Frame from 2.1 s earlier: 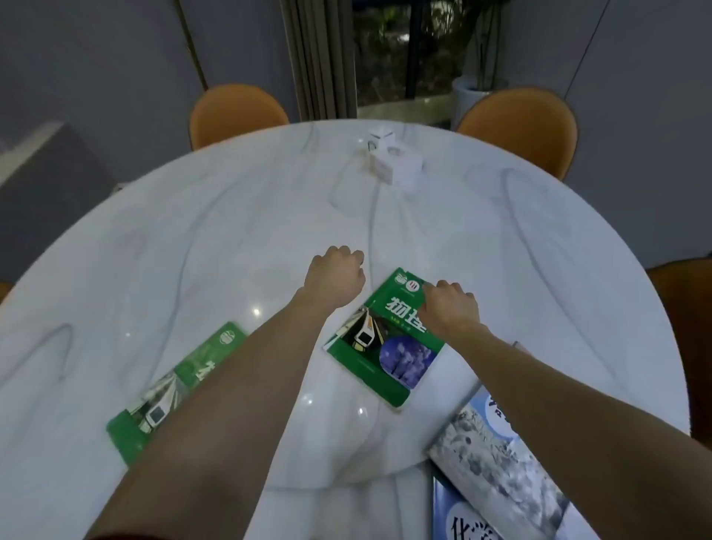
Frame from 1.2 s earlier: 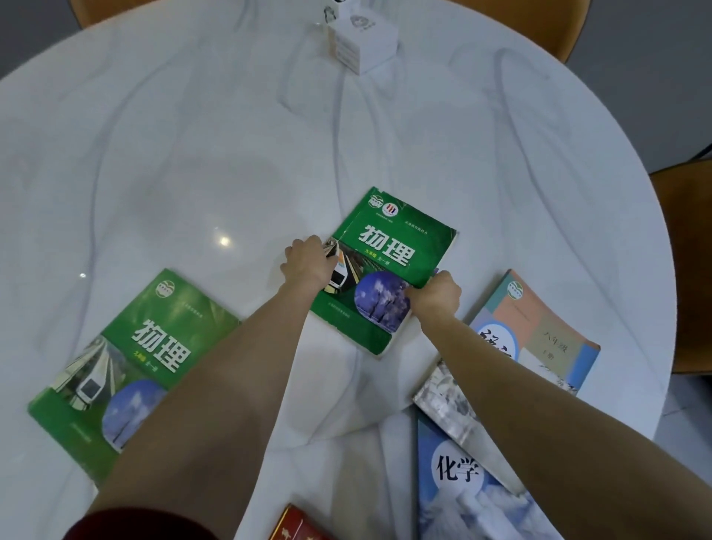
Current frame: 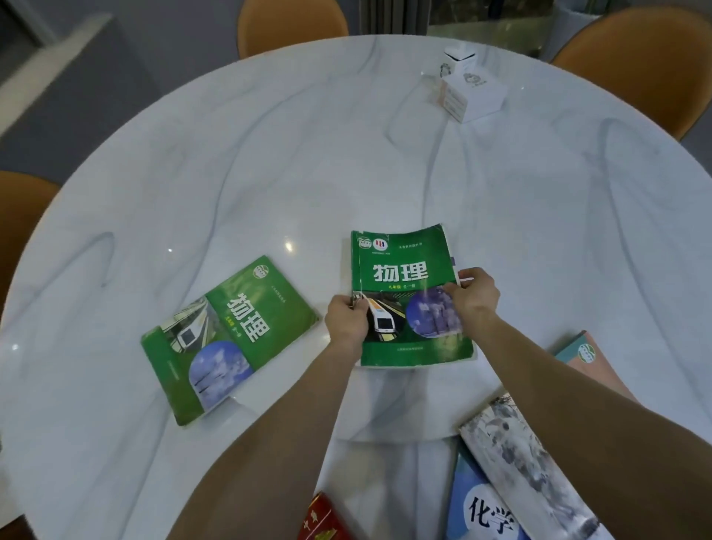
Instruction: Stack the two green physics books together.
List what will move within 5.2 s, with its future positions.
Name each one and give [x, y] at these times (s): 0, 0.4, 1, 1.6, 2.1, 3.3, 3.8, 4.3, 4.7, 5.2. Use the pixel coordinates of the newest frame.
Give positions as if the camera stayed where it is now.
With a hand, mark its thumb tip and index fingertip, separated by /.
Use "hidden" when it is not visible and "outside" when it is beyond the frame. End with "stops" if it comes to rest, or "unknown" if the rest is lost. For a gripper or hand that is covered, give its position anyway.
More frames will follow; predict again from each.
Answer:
light green physics book: [227, 336] [227, 336] [227, 336] [222, 338] [228, 342] [340, 303] [400, 292] [404, 297] stops
left hand: [360, 302]/[356, 302] [358, 310]/[348, 312] [279, 296]/[279, 298] [203, 306]/[199, 296] [211, 302]/[200, 301] [291, 278]/[293, 284] [353, 287]/[354, 285] [355, 295]/[352, 305] stops
right hand: [450, 284]/[460, 276] [447, 292]/[455, 284] [355, 286]/[360, 288] [277, 354]/[286, 363] [263, 366]/[268, 363] [399, 293]/[399, 289] [445, 276]/[440, 273] [457, 285]/[450, 289] [452, 286]/[452, 292] [472, 299]/[468, 305]

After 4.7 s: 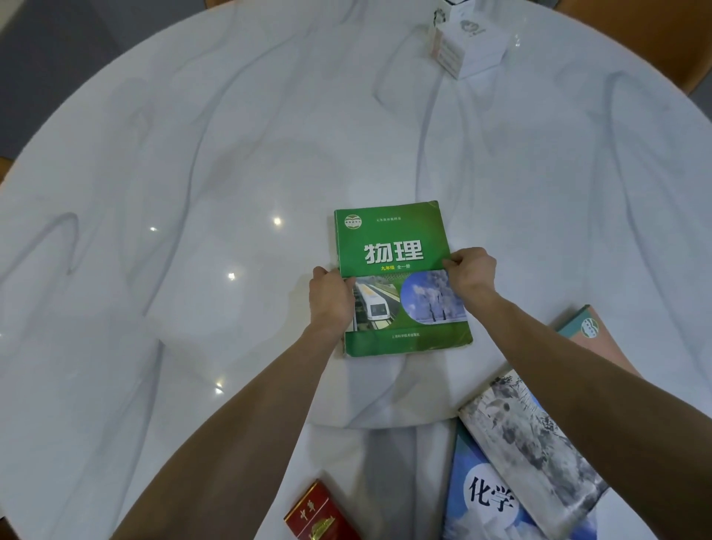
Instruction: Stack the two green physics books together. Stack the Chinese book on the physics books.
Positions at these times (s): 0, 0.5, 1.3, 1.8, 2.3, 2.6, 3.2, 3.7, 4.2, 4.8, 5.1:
Chinese textbook with illustrated cover: [551, 429] [551, 429] [551, 429] [571, 423] [580, 429] [604, 426] [494, 307] [419, 258] [404, 273] stops
left hand: [345, 276]/[340, 282] [348, 276]/[341, 281] [498, 353]/[495, 336] [534, 384]/[523, 359] [538, 379]/[540, 374] [549, 376]/[558, 373] [420, 285]/[414, 278] [354, 254]/[350, 250] [344, 274]/[343, 281] [340, 283]/[339, 286] [344, 285]/[336, 278]
right hand: [450, 261]/[449, 267] [472, 275]/[467, 281] [601, 411]/[607, 401] [613, 463]/[623, 452] [616, 478]/[625, 464] [629, 465]/[628, 466] [567, 316]/[560, 306] [476, 246]/[471, 244] [454, 261]/[448, 261] [451, 264]/[459, 282] [456, 270]/[459, 282]

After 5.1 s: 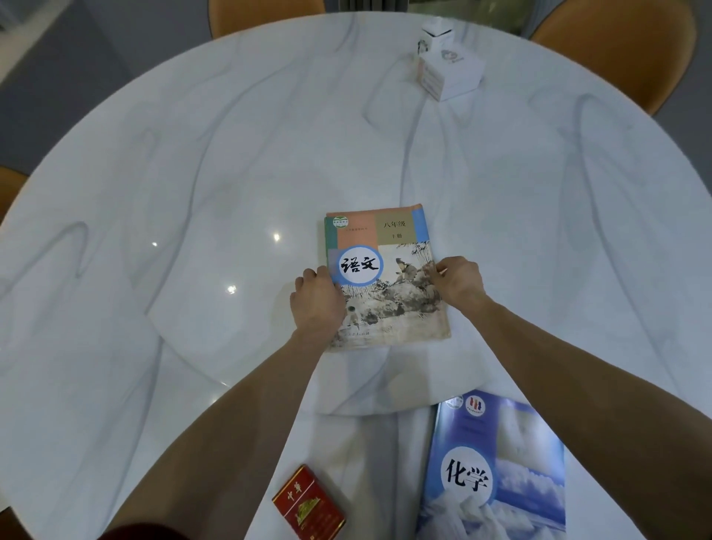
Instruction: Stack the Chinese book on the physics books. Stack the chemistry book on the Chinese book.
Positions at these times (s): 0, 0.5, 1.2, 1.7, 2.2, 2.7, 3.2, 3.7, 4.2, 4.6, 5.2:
blue chemistry book: [494, 488] [494, 488] [494, 488] [500, 517] [526, 536] [493, 474] [435, 349] [389, 267] [381, 272] stops
left hand: [332, 283]/[325, 278] [385, 313]/[380, 303] [436, 445]/[429, 428] [441, 471]/[439, 457] [477, 490]/[489, 478] [429, 421]/[438, 414] [358, 306]/[357, 297] [332, 247]/[329, 241] [325, 260]/[327, 265] stops
right hand: [435, 270]/[439, 281] [482, 328]/[484, 326] [545, 481]/[554, 462] [552, 513]/[569, 508] [578, 538]/outside [571, 478]/[579, 476] [510, 323]/[521, 325] [439, 241]/[445, 236] [430, 247]/[428, 243] [437, 250]/[436, 253] [437, 253]/[439, 251]

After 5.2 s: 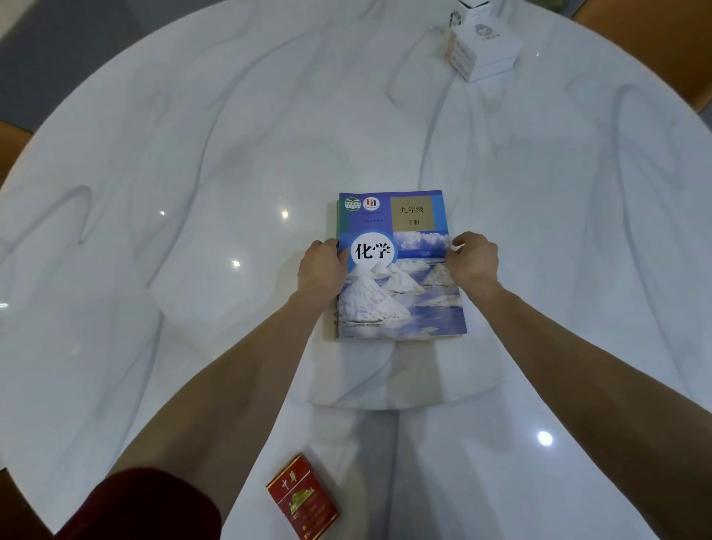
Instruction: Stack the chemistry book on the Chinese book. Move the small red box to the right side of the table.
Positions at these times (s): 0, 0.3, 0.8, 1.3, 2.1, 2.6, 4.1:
small red box: [301, 498] [301, 498] [301, 498] [301, 498] [321, 494] [416, 435] [664, 377]
left hand: [339, 248]/[333, 251] [320, 261]/[317, 257] [306, 332]/[301, 319] [314, 483]/[289, 435] [341, 532]/[307, 466] [440, 472]/[414, 393] [679, 407]/[652, 352]
right hand: [454, 248]/[456, 245] [446, 254]/[449, 255] [396, 336]/[398, 322] [344, 453]/[347, 430] [339, 496]/[337, 485] [446, 435]/[444, 423] [685, 378]/[674, 373]

